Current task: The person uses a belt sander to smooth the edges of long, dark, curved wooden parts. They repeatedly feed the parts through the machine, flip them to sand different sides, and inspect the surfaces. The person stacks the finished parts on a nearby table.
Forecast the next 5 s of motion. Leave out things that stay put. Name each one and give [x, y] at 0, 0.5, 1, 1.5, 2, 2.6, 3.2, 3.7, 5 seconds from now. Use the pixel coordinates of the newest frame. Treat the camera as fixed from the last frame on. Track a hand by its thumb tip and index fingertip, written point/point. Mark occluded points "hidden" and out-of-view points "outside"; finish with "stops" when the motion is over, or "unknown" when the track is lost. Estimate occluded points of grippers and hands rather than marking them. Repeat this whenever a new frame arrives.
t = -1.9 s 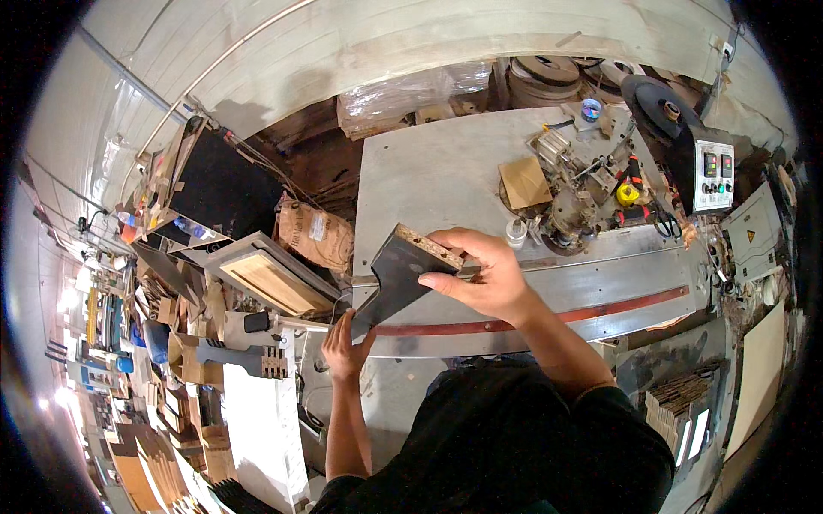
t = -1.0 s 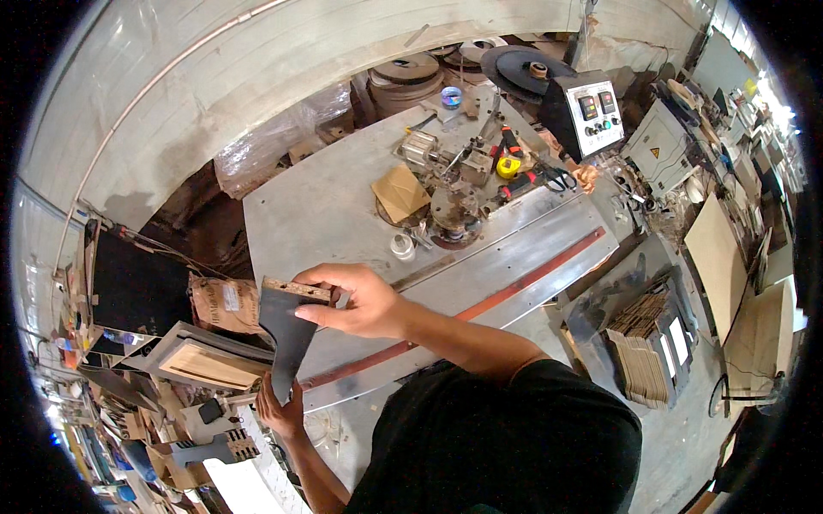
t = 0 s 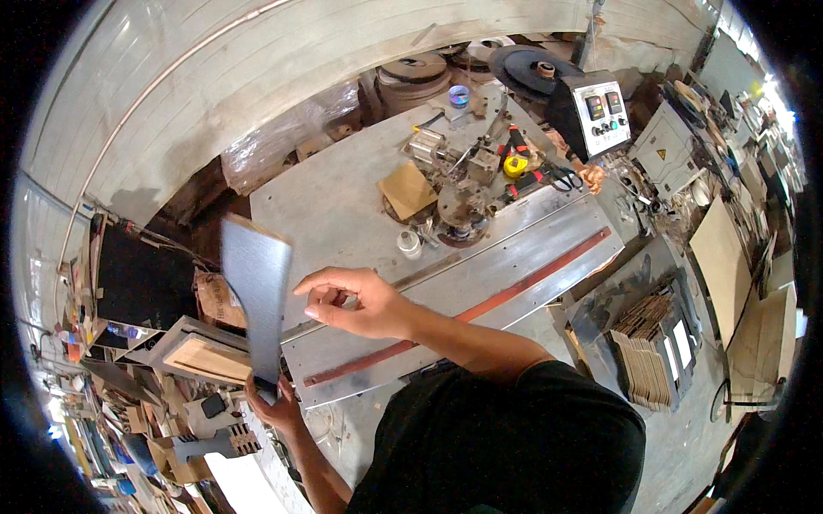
long dark curved wooden part: [264, 321] [177, 367] [222, 363] [249, 333] [243, 318] [223, 304] [189, 332] [169, 307] [258, 258]
left hand: [277, 375]/[249, 374] [194, 385]/[210, 355] [194, 369]/[213, 342] [211, 336]/[250, 304] [207, 327]/[256, 292] [184, 328]/[211, 266] [168, 355]/[172, 280] [186, 347]/[206, 280] [286, 306]/[333, 263]
right hand: [314, 313]/[302, 294] [337, 335]/[319, 315] [320, 364]/[308, 364] [327, 352]/[315, 400] [327, 353]/[321, 381] [333, 372]/[318, 322] [328, 381]/[304, 314] [344, 371]/[323, 312] [370, 336]/[369, 301]

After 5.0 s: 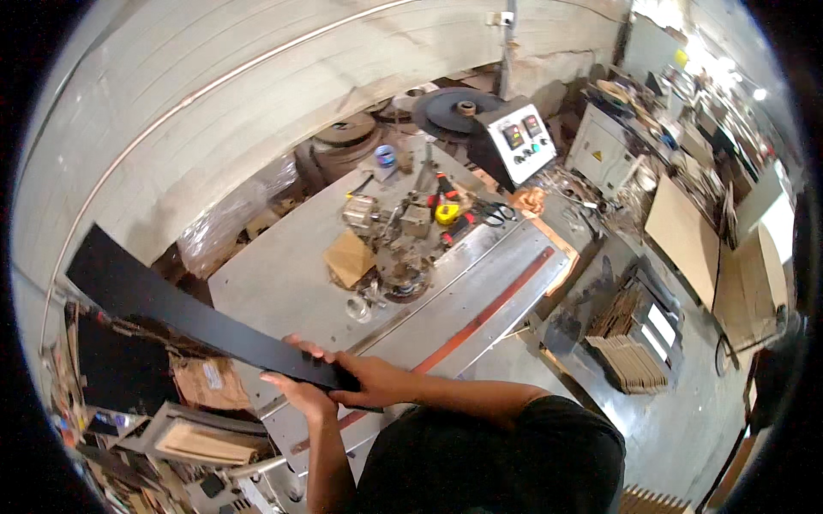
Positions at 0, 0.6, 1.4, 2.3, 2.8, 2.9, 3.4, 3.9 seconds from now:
long dark curved wooden part: [225, 337] [284, 376] [294, 371] outside outside outside outside outside
left hand: [255, 376]/[292, 334] [253, 363]/[280, 348] [264, 356]/[288, 345] outside/[293, 502] outside outside outside outside
right hand: [338, 396]/[331, 364] [494, 196]/[508, 177] [500, 172]/[513, 157] [405, 513]/[349, 490] outside outside outside [267, 507]/[247, 502]

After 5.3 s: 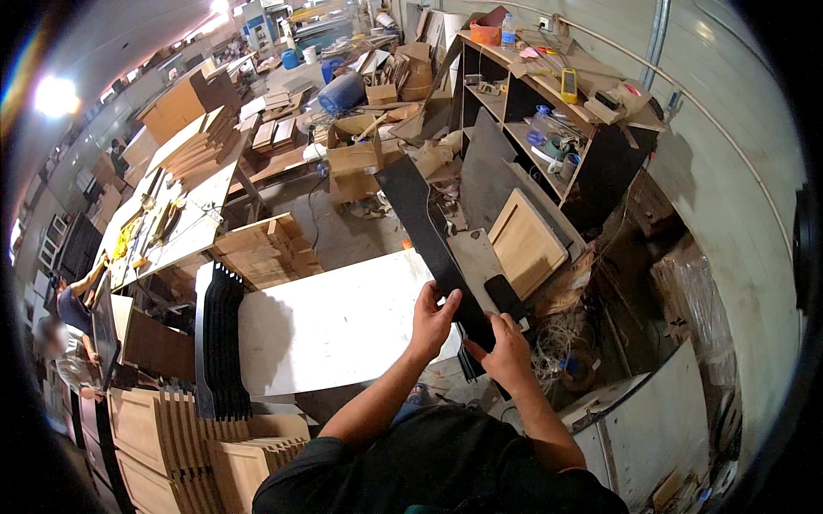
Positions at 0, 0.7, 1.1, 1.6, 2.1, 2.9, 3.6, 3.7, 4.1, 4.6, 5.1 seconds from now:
long dark curved wooden part: [440, 260] [489, 279] [481, 276] [459, 278] [455, 276] [461, 287] stops
left hand: [458, 290]/[454, 283] [451, 320]/[451, 313] [432, 326]/[433, 320] [432, 327]/[432, 322] [426, 329]/[427, 324] [483, 381]/[458, 333] [482, 374]/[462, 339] [481, 374]/[461, 339] [480, 375]/[460, 338] [479, 374]/[459, 335] [484, 375]/[458, 331]
right hand: [468, 342]/[488, 314] [500, 343]/[521, 316] [494, 329]/[511, 305] [475, 325]/[492, 304] [470, 321]/[486, 302] [488, 354]/[504, 321] [484, 354]/[497, 319] [484, 354]/[497, 320] [483, 356]/[496, 321] [480, 353]/[494, 318] [501, 342]/[509, 321]

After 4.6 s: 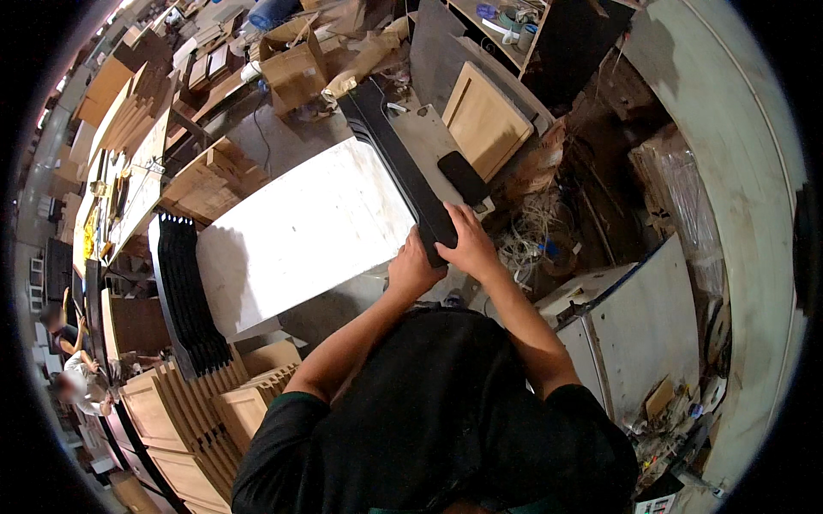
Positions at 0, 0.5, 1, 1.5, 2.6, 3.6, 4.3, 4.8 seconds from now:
left hand: [443, 268]/[413, 225] [447, 269]/[410, 221] [443, 265]/[410, 222] [463, 305]/[448, 259] [516, 464]/[526, 454] outside outside outside
right hand: [438, 244]/[449, 202] [462, 229]/[469, 204] [472, 242]/[471, 225] [484, 289]/[490, 270] [502, 486]/[513, 475] outside outside outside

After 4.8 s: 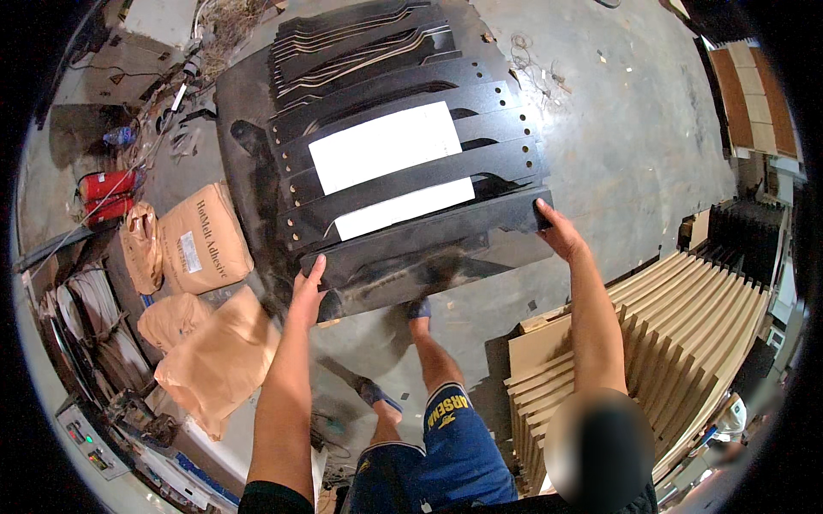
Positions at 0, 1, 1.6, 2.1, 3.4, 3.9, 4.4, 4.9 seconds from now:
bundle of dark curved wooden parts: [431, 234] [427, 263] [422, 380] outside outside [215, 506] [189, 490] [187, 482]
left hand: [320, 255]/[316, 260] [334, 309]/[310, 286] [353, 502]/[307, 439] outside outside [232, 507]/[210, 513] [198, 494]/[174, 499] [191, 488]/[171, 491]
right hand: [540, 200]/[527, 205] [450, 247]/[434, 236] [441, 393]/[419, 371] outside outside outside/[216, 504] [184, 502]/[189, 484] [178, 493]/[176, 473]

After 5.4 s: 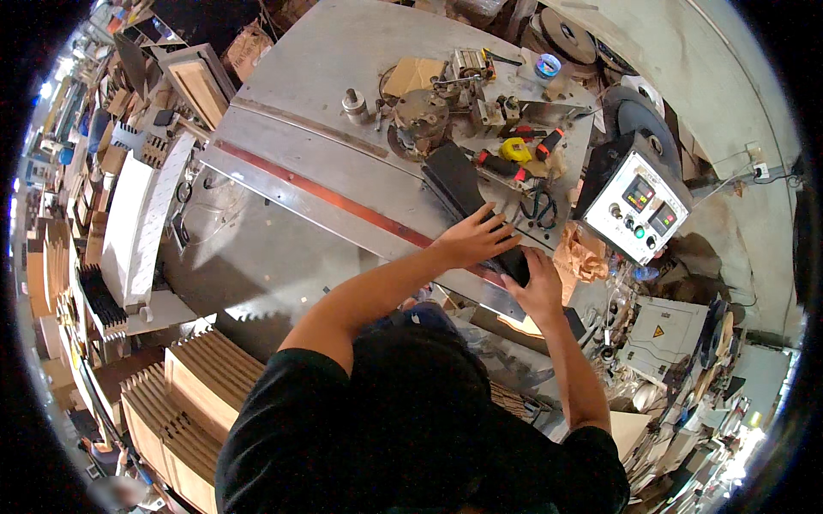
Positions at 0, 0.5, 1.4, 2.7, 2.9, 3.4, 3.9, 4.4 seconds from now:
long dark curved wooden part: hidden [467, 244] [387, 205] [380, 203] [382, 204] [385, 209] [398, 205] [393, 203]
left hand: [489, 258]/[518, 236] [451, 249]/[480, 235] [312, 166]/[312, 144] [308, 166]/[309, 146] [310, 165]/[309, 143] [340, 164]/[330, 144] [363, 150]/[357, 150] [359, 161]/[353, 148]
right hand: [507, 276]/[525, 247] [482, 292]/[497, 258] [389, 227]/[407, 206] [381, 227]/[401, 207] [381, 225]/[402, 206] [380, 223]/[408, 214] [386, 208]/[412, 197] [381, 204]/[401, 189]

